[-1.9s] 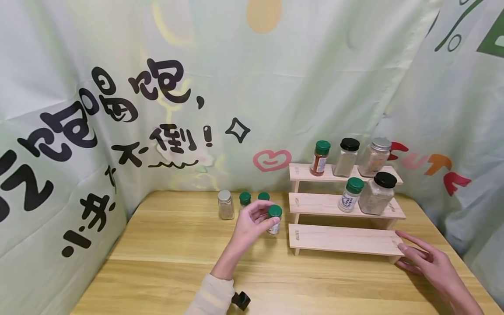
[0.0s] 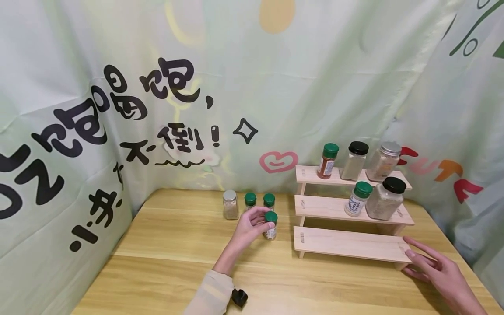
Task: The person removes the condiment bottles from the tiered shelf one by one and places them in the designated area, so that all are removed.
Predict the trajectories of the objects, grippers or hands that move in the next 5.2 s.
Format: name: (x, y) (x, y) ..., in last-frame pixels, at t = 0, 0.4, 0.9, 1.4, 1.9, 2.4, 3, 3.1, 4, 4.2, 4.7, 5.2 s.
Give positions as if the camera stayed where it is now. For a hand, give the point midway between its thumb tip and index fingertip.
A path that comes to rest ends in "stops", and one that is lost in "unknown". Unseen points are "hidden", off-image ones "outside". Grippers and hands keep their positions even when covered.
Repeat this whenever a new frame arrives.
left hand: (276, 218) (276, 218) (276, 217) (277, 209) (286, 212) (300, 214) (327, 208) (331, 206) (367, 188) (369, 188) (371, 189) (369, 195)

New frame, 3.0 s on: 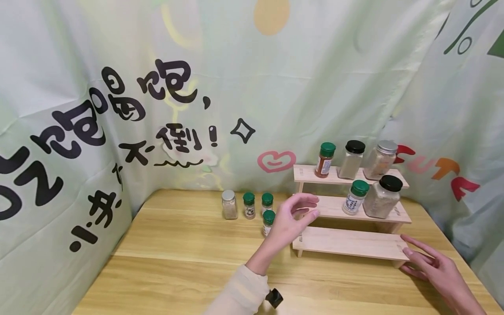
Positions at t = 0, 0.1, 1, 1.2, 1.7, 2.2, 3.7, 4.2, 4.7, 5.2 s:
green-capped white spice bottle: (355, 198) (355, 198) (356, 197) (356, 197) (356, 198) (354, 203) (314, 231) (297, 230) (275, 227) (259, 227)
left hand: (324, 207) (328, 205) (363, 187) (365, 186) (368, 187) (365, 193) (322, 219) (302, 219) (280, 216) (264, 218)

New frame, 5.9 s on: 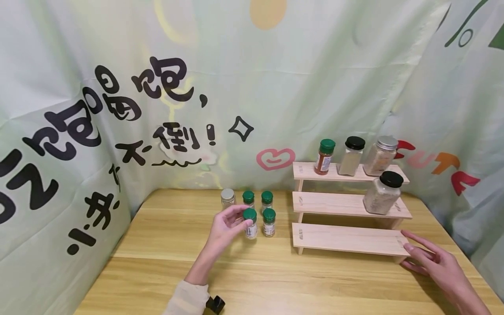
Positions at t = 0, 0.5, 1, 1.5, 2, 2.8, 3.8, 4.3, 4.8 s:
left hand: (254, 217) (253, 217) (252, 217) (253, 217) (252, 216) (258, 213) (313, 224) (342, 214) (369, 198)

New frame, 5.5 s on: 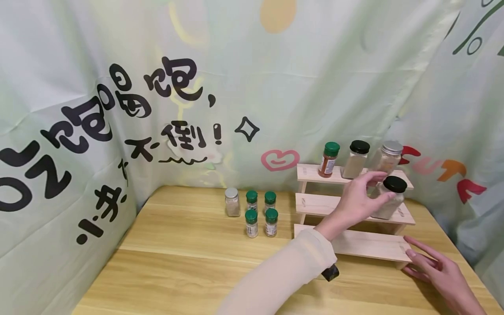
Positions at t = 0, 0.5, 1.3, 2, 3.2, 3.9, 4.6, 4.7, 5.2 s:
square glass jar with black lid: (387, 198) (388, 197) (388, 197) (383, 206) (333, 215) (289, 223) (244, 220) (238, 220) (223, 216)
left hand: (399, 186) (400, 187) (404, 183) (398, 192) (343, 201) (296, 212) (245, 209) (238, 209) (222, 205)

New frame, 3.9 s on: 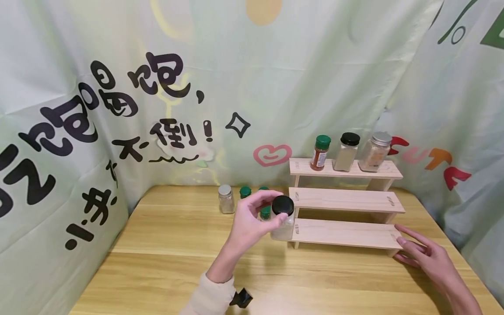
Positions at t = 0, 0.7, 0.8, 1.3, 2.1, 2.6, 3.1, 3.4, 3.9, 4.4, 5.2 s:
square glass jar with black lid: (282, 219) (238, 217) (233, 217) (217, 213) (222, 221) stops
left hand: (289, 207) (238, 206) (231, 206) (215, 203) (221, 212) (222, 212) (222, 210) (221, 205) (226, 201) (242, 197) (280, 176)

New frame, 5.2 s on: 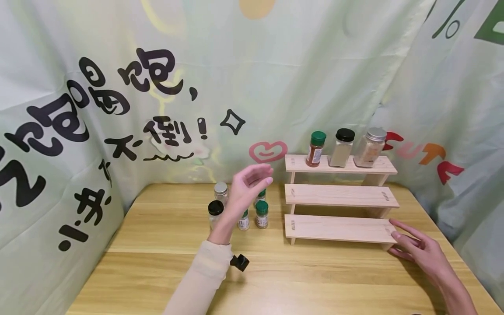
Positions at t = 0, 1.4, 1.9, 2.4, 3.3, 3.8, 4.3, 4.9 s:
green-capped red spice bottle: (315, 150) (315, 150) (315, 150) (315, 150) (313, 151) (311, 155) (304, 163) (294, 173)
left hand: (276, 174) (305, 147) (317, 138) (322, 136) (322, 138) (320, 140) (312, 147) (302, 157)

